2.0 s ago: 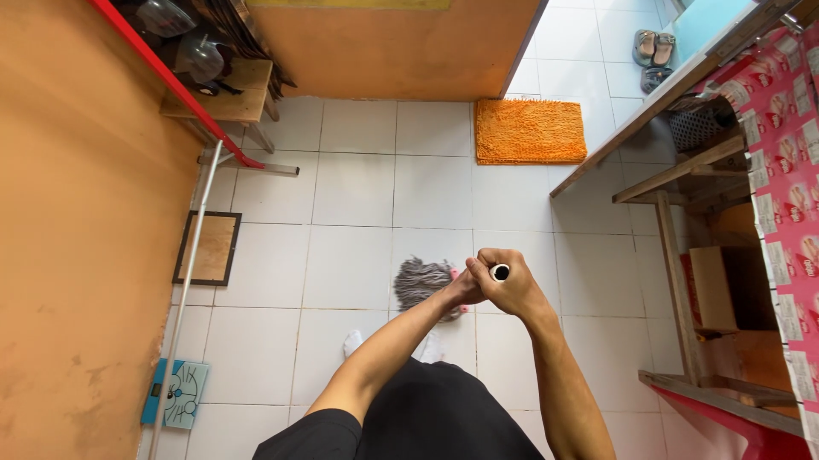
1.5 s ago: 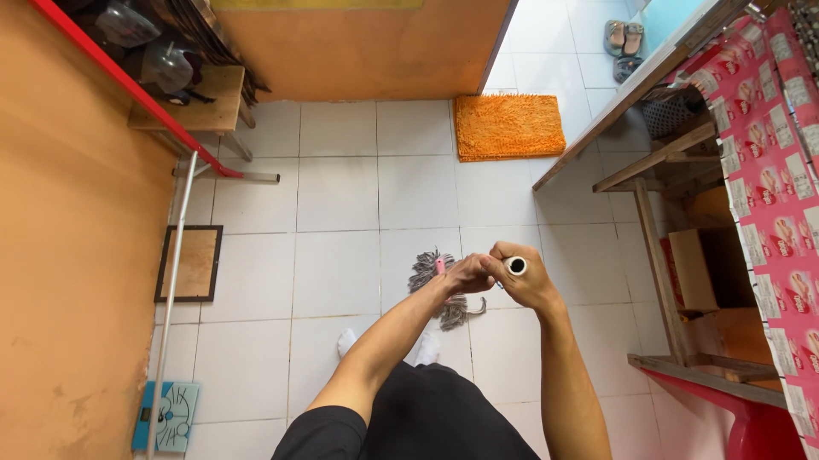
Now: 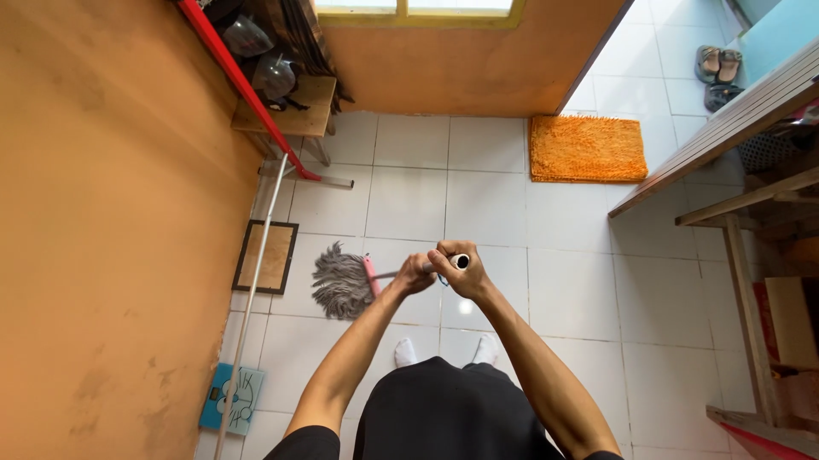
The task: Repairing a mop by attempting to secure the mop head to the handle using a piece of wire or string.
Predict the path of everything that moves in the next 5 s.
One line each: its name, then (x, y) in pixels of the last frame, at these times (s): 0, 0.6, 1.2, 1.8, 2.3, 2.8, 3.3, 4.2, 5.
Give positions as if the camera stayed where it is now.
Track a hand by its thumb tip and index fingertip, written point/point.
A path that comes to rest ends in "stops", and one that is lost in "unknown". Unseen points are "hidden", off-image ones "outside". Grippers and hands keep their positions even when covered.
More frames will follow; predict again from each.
string mop with grey handle and pink clamp: (372, 276) (533, 268) (540, 260) (381, 251) (348, 255) (385, 258) (521, 244) (482, 221) (340, 230)
left hand: (429, 268)/(435, 267) (580, 278)/(571, 276) (566, 269)/(570, 264) (432, 257)/(434, 257) (408, 253)/(406, 260) (455, 251)/(454, 256) (579, 254)/(577, 254) (531, 238)/(532, 239) (404, 235)/(406, 238)
right hand: (429, 252)/(452, 269) (571, 243)/(593, 264) (584, 237)/(592, 255) (455, 229)/(460, 244) (415, 231)/(427, 249) (460, 224)/(478, 243) (570, 219)/(589, 239) (550, 203)/(557, 221) (419, 206)/(424, 221)

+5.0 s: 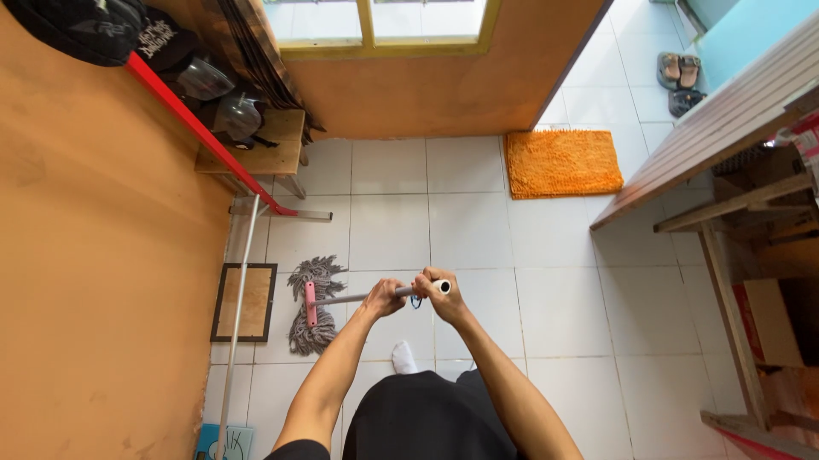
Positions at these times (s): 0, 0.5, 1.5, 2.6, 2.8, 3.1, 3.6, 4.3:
string mop with grey handle and pink clamp: (333, 300) (351, 296) (565, 269) (353, 267) (329, 270) (329, 270) (422, 254) (547, 243)
left hand: (400, 294)/(403, 296) (419, 287)/(430, 286) (606, 281)/(594, 280) (414, 264)/(417, 262) (394, 269)/(399, 268) (396, 268)/(401, 270) (476, 251)/(484, 249) (590, 258)/(583, 260)
right hand: (418, 275)/(425, 290) (441, 266)/(454, 282) (610, 249)/(630, 267) (432, 235)/(439, 249) (411, 245)/(421, 260) (414, 242)/(425, 259) (490, 227)/(511, 241) (601, 218)/(616, 236)

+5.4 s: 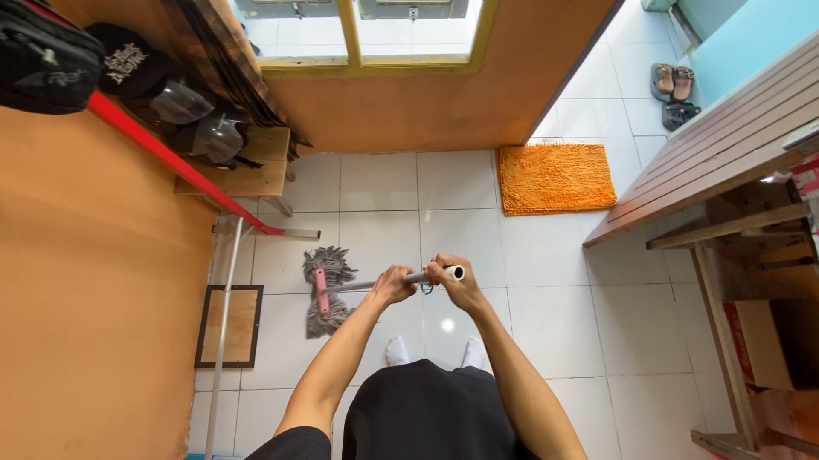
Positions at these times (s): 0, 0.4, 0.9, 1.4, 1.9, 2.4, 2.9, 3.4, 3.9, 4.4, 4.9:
string mop with grey handle and pink clamp: (337, 289) (319, 295) (397, 294) (523, 267) (543, 252) (435, 250) (314, 266) (327, 262) (433, 255) (535, 234) (515, 228)
left hand: (411, 283)/(416, 283) (394, 285)/(396, 286) (464, 282)/(470, 278) (575, 272)/(572, 269) (580, 268)/(580, 263) (499, 249)/(497, 250) (391, 256)/(393, 257) (408, 250)/(408, 253) (502, 245)/(498, 245) (576, 247)/(575, 241) (558, 241)/(561, 235)
right hand: (430, 263)/(437, 278) (405, 264)/(416, 281) (485, 257)/(497, 275) (581, 245)/(603, 262) (603, 239)/(613, 257) (523, 218)/(532, 234) (409, 225)/(419, 241) (422, 219)/(437, 235) (517, 207)/(533, 225) (586, 201)/(598, 219) (574, 204)/(582, 218)

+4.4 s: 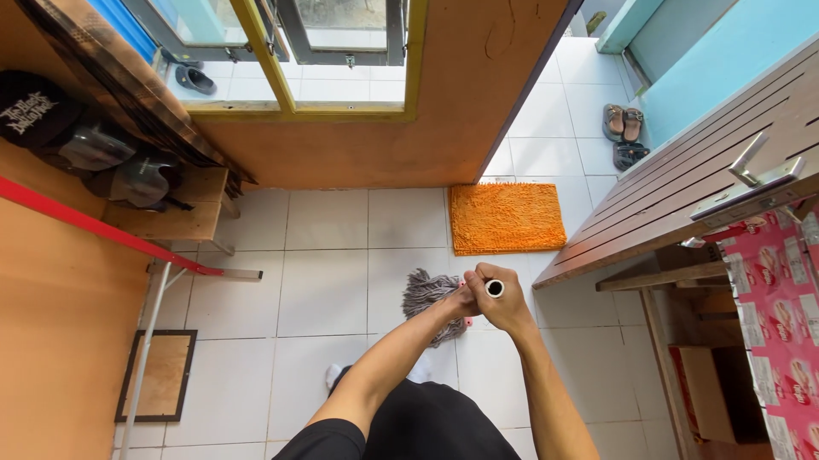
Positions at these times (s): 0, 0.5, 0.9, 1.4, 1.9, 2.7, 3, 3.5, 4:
string mop with grey handle and pink clamp: (438, 294) (413, 288) (316, 275) (218, 290) (238, 284) (432, 255) (435, 249) (351, 235) (239, 242)
left hand: (492, 303)/(492, 296) (468, 299)/(473, 292) (393, 274)/(397, 273) (320, 277)/(321, 278) (330, 269)/(330, 274) (491, 266)/(492, 258) (482, 265)/(488, 260) (404, 247)/(404, 251) (323, 242)/(327, 244)
right hand: (467, 273)/(481, 292) (455, 275)/(466, 289) (388, 247)/(397, 261) (320, 243)/(331, 259) (323, 239)/(340, 254) (463, 230)/(481, 246) (470, 230)/(485, 245) (396, 217)/(405, 233) (324, 211)/(332, 226)

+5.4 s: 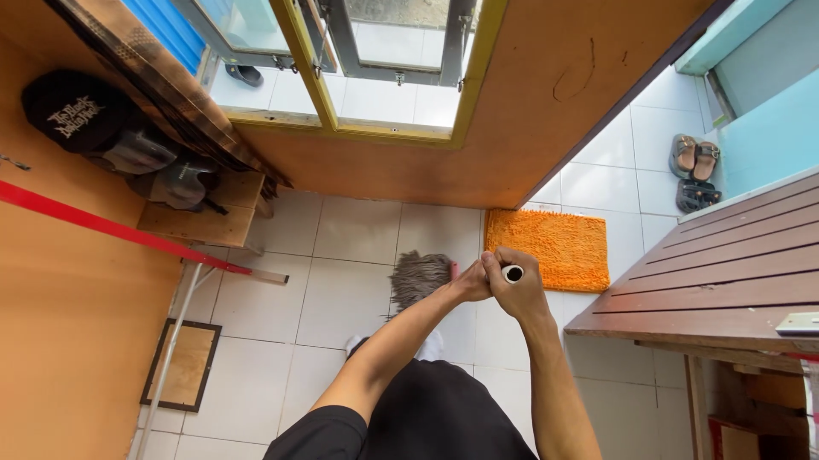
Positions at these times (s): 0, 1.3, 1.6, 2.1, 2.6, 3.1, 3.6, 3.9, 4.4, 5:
string mop with grey handle and pink clamp: (436, 275) (275, 221) (264, 213) (272, 202) (390, 209) (447, 205) (368, 192) (284, 186) (259, 195) (349, 246)
left hand: (507, 280)/(510, 277) (341, 242)/(349, 240) (335, 230)/(338, 235) (356, 216)/(362, 219) (458, 222)/(466, 220) (508, 237)/(510, 228) (437, 207)/(440, 211) (370, 207)/(374, 210) (341, 219)/(346, 222) (428, 251)/(434, 256)
right hand: (485, 254)/(493, 273) (340, 219)/(348, 235) (325, 208)/(334, 224) (353, 190)/(362, 208) (450, 185)/(458, 203) (483, 196)/(489, 209) (429, 172)/(435, 185) (368, 177)/(375, 194) (333, 193)/(340, 209) (427, 226)/(435, 245)

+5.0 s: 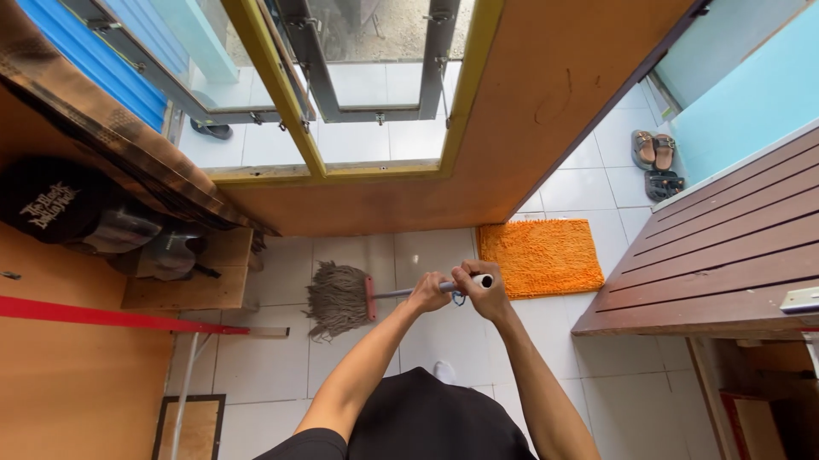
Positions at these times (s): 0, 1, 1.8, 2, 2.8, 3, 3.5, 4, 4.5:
string mop with grey handle and pink clamp: (370, 298) (463, 321) (277, 394) (253, 400) (360, 413) (419, 417) (547, 421) (503, 423) (349, 449)
left hand: (446, 287)/(453, 291) (515, 312)/(523, 298) (368, 354)/(370, 355) (351, 366)/(353, 369) (449, 378)/(451, 379) (498, 388)/(502, 390) (610, 411)/(611, 399) (561, 420)/(561, 414) (444, 408)/(453, 402)
right hand: (454, 269)/(464, 287) (515, 302)/(525, 312) (370, 342)/(382, 358) (354, 359)/(366, 373) (472, 394)/(483, 411) (532, 405)/(546, 426) (621, 430)/(637, 448) (591, 443)/(599, 454) (460, 430)/(469, 442)

